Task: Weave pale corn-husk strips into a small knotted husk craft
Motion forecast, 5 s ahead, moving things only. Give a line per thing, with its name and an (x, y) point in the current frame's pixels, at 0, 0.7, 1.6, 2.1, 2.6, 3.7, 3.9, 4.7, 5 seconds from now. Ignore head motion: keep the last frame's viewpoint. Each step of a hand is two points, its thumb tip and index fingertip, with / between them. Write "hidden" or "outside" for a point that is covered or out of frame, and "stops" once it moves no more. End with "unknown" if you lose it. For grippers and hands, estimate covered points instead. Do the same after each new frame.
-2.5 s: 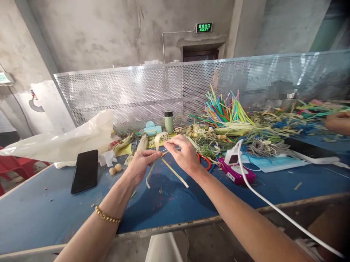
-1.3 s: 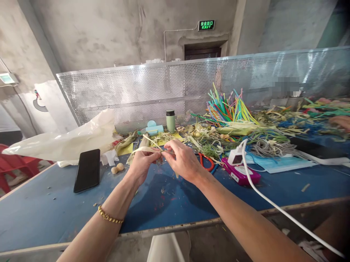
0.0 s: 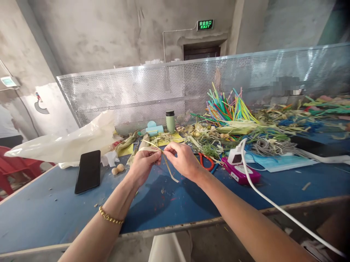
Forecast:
knotted pale corn-husk strips: (162, 151) (161, 152) (165, 153) (163, 150) (161, 151) (166, 158) (166, 163) (164, 173) (164, 167)
left hand: (166, 152)/(162, 160) (163, 149)/(158, 157) (169, 158)/(168, 157) (167, 154)/(164, 154) (165, 153)/(161, 154) (168, 158)/(163, 162) (170, 165)/(164, 169) (166, 175)/(163, 177) (165, 170)/(169, 170)
right hand: (165, 151)/(165, 155) (162, 155)/(165, 161) (163, 147)/(167, 153) (164, 144)/(168, 158) (161, 155)/(168, 160) (166, 149)/(165, 154) (163, 160)/(161, 165) (167, 170)/(162, 171) (161, 161)/(166, 164)

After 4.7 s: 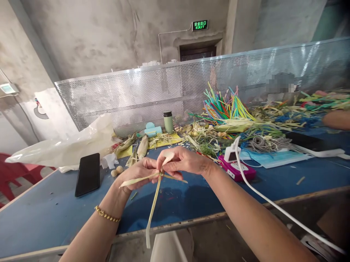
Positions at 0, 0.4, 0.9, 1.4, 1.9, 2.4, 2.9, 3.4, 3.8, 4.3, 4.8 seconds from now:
knotted pale corn-husk strips: (161, 172) (161, 167) (161, 163) (163, 159) (164, 157) (163, 158) (163, 163) (165, 161) (166, 161) (163, 159) (163, 159)
left hand: (162, 174)/(160, 177) (162, 170)/(166, 170) (162, 165)/(163, 170) (165, 161)/(166, 165) (166, 157)/(168, 161) (167, 158)/(167, 164) (168, 165)/(166, 167) (167, 162)/(166, 167) (169, 162)/(167, 167) (167, 161)/(165, 163) (167, 159)/(164, 160)
right hand: (163, 170)/(159, 171) (157, 162)/(163, 164) (159, 154)/(161, 159) (159, 153)/(163, 156) (162, 150)/(166, 153) (162, 152)/(164, 155) (163, 153)/(164, 156) (163, 152)/(164, 155) (163, 153)/(165, 156) (163, 153)/(166, 159) (169, 158)/(169, 163)

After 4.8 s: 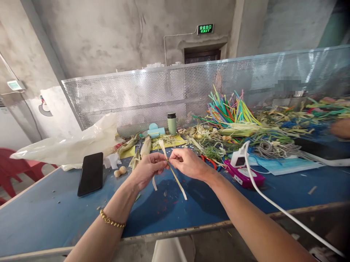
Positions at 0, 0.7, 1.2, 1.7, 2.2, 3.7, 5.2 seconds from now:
right hand: (174, 161)/(174, 165) (176, 162)/(177, 164) (176, 163)/(176, 165) (175, 163)/(177, 165) (174, 163)/(175, 166) (171, 163)/(173, 167) (166, 163)/(166, 165)

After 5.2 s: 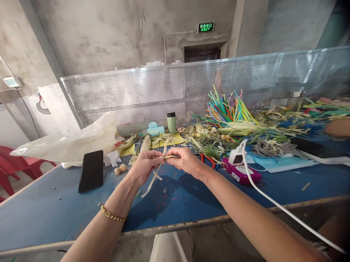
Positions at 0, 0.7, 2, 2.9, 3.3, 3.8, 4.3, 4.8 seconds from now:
knotted pale corn-husk strips: (164, 158) (166, 160) (166, 159) (168, 159) (172, 147) (170, 147) (172, 147) (167, 150)
left hand: (168, 158)/(165, 159) (172, 161)/(168, 163) (170, 160)/(165, 158) (166, 159)/(167, 155) (176, 163)/(175, 171) (172, 147)/(174, 148) (174, 147)/(171, 149) (169, 151)/(165, 153)
right hand: (166, 161)/(166, 163) (165, 157)/(171, 160) (166, 160)/(167, 163) (168, 159)/(169, 162) (173, 148)/(174, 148) (167, 150)/(170, 147) (167, 150)/(172, 153) (165, 154)/(172, 160)

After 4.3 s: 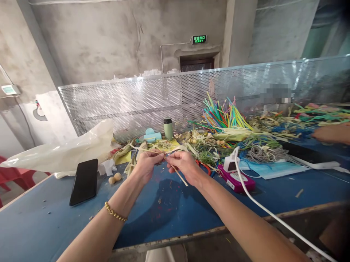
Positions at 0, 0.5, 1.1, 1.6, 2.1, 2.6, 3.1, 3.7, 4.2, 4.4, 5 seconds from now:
knotted pale corn-husk strips: (166, 154) (161, 158) (161, 158) (162, 158) (164, 161) (161, 156) (160, 155) (165, 159) stops
left hand: (168, 155)/(165, 156) (163, 159)/(160, 161) (164, 159)/(161, 160) (167, 163)/(166, 164) (168, 163)/(164, 169) (165, 158)/(163, 163) (164, 159)/(162, 159) (170, 163)/(168, 161) (170, 161)/(168, 162) stops
right hand: (161, 158)/(166, 161) (159, 162)/(166, 168) (158, 163)/(163, 167) (161, 156)/(165, 159) (161, 157)/(167, 162) (160, 154)/(166, 163) (169, 151)/(169, 157) (162, 155)/(167, 158) (165, 156)/(170, 157) (168, 153)/(171, 154) (168, 150)/(172, 152)

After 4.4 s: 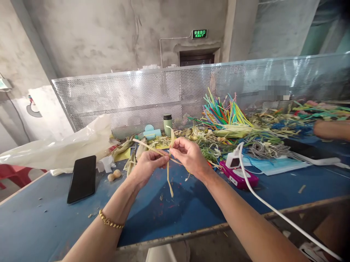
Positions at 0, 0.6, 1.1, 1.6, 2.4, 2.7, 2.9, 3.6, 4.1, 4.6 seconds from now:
knotted pale corn-husk strips: (168, 156) (167, 157) (164, 157) (163, 155) (164, 151) (163, 150) (163, 150) (159, 152) (157, 157) (160, 156)
left hand: (173, 158)/(171, 159) (174, 158)/(170, 160) (170, 156)/(168, 160) (164, 155)/(166, 156) (170, 155)/(165, 142) (166, 154)/(167, 143) (163, 148)/(165, 142) (160, 148)/(159, 143) (162, 149)/(161, 147) (163, 154)/(162, 153)
right hand: (170, 149)/(173, 150) (171, 146)/(174, 148) (169, 150)/(170, 155) (168, 154)/(165, 160) (169, 152)/(165, 155) (169, 152)/(165, 153) (169, 152)/(164, 153) (182, 149)/(170, 145) (159, 163)/(157, 165) (161, 164)/(161, 169)

